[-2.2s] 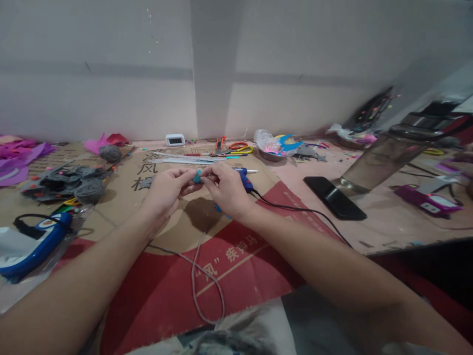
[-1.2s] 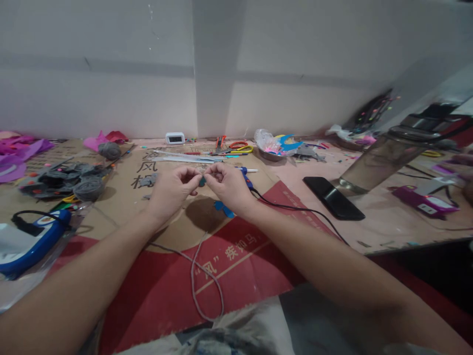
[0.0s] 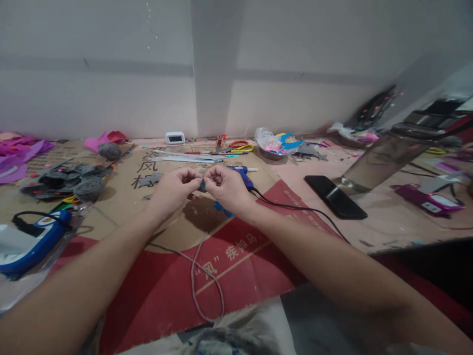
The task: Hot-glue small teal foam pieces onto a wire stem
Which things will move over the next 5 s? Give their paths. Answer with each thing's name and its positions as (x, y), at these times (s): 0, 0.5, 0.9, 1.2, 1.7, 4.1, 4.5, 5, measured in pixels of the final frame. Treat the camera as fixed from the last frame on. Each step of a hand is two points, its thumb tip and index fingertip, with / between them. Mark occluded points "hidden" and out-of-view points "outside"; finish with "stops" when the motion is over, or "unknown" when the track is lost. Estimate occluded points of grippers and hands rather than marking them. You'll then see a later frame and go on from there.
small teal foam piece: (202, 185) (204, 183) (203, 185) (203, 185) (203, 185) (183, 171) stops
blue hot glue gun: (243, 175) (243, 175) (243, 175) (243, 175) (243, 175) (240, 155) (222, 155) (210, 163)
left hand: (206, 180)/(204, 181) (207, 180)/(205, 181) (206, 180)/(205, 180) (205, 180)/(204, 181) (206, 179)/(204, 181) (184, 170)/(180, 169) stops
right hand: (205, 180)/(205, 181) (207, 177)/(210, 180) (207, 180)/(206, 181) (207, 180)/(206, 181) (206, 180)/(207, 181) (238, 168)/(238, 163) (218, 174)/(220, 167) (211, 180)/(208, 173)

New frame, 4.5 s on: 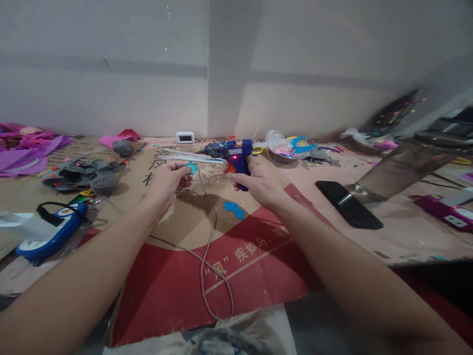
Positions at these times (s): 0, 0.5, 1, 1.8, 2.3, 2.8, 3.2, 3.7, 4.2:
small teal foam piece: (193, 169) (196, 169) (194, 167) (195, 168) (189, 164) (204, 170) (208, 171) (212, 175) (214, 178)
blue hot glue gun: (236, 155) (225, 163) (224, 163) (223, 163) (229, 158) (246, 167) (260, 174) stops
left hand: (194, 168)/(190, 169) (197, 169)/(193, 169) (195, 167)/(192, 167) (196, 168)/(192, 168) (191, 166)/(187, 164) (204, 171)/(198, 171) (206, 176)/(204, 175) (213, 179)/(211, 177) (209, 178)/(211, 179)
right hand: (231, 174)/(232, 168) (223, 179)/(220, 172) (224, 181)/(220, 170) (224, 181)/(221, 170) (228, 177)/(225, 168) unknown

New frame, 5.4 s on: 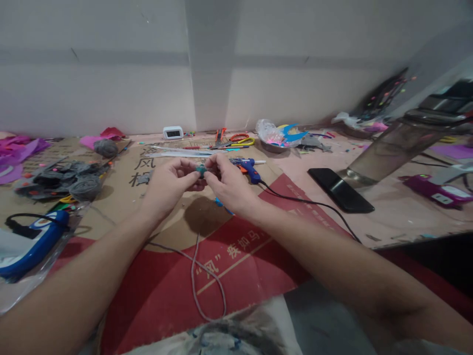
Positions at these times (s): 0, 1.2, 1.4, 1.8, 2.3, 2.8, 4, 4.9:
left hand: (206, 171)/(200, 169) (205, 169)/(201, 173) (205, 170)/(201, 172) (204, 169)/(202, 173) (203, 170)/(200, 174) (205, 173)/(204, 175) (202, 169)/(202, 175) (192, 168)/(190, 169)
right hand: (207, 172)/(207, 170) (208, 167)/(215, 182) (207, 167)/(215, 184) (206, 166)/(215, 185) (201, 170)/(209, 184) (203, 171)/(212, 186) (205, 172)/(210, 172) (204, 175)/(203, 179)

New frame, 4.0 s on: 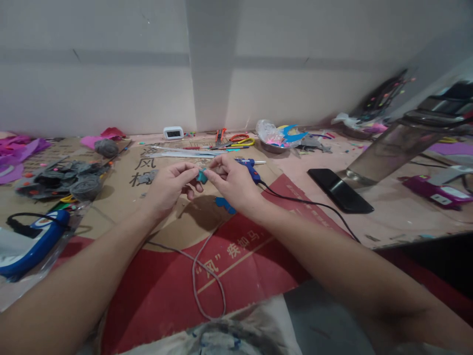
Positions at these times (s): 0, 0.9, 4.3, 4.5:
small teal foam piece: (202, 177) (192, 172) (179, 165) (184, 165)
blue hot glue gun: (248, 168) (248, 168) (227, 149) (239, 159)
left hand: (202, 169)/(202, 175) (193, 168)/(190, 169) (177, 161)/(177, 165) (182, 161)/(181, 165)
right hand: (205, 172)/(209, 172) (204, 176)/(203, 179) (225, 170)/(226, 168) (242, 170)/(246, 168)

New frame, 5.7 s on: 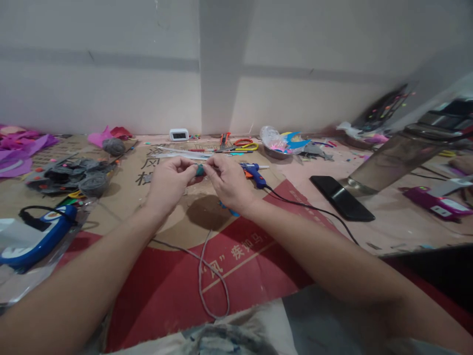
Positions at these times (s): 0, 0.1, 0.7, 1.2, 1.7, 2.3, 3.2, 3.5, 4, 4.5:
small teal foam piece: (200, 171) (202, 171) (204, 174) (207, 176) (206, 179) (206, 183) (200, 182) stops
left hand: (203, 166)/(198, 169) (203, 166)/(199, 169) (207, 168)/(206, 170) (210, 173)/(209, 174) (210, 172)/(207, 175) (210, 175)/(209, 178) (204, 173)/(201, 177) (203, 174)/(200, 175) (207, 174)/(204, 177) (201, 172)/(205, 175)
right hand: (205, 165)/(208, 173) (205, 164)/(210, 175) (207, 161)/(217, 175) (207, 163)/(215, 176) (206, 165)/(212, 177) (205, 169)/(212, 181) (203, 173)/(205, 175) (201, 180)/(204, 179) (203, 181)/(206, 184) (204, 182)/(209, 185)

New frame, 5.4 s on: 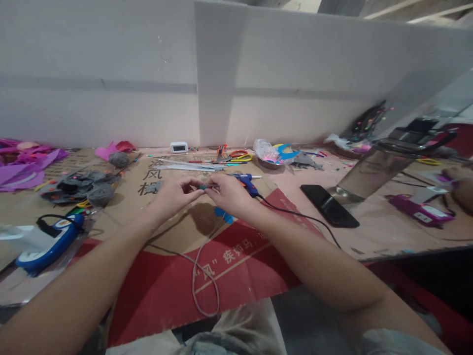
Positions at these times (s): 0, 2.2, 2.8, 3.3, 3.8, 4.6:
small teal foam piece: (202, 187) (182, 171) (186, 175) (187, 177) (186, 176) (184, 174)
blue hot glue gun: (245, 181) hidden (213, 171) stops
left hand: (204, 191)/(206, 187) (180, 168)/(177, 171) (183, 171)/(181, 175) (185, 171)/(183, 177) (184, 170)/(182, 176) (181, 169)/(180, 174)

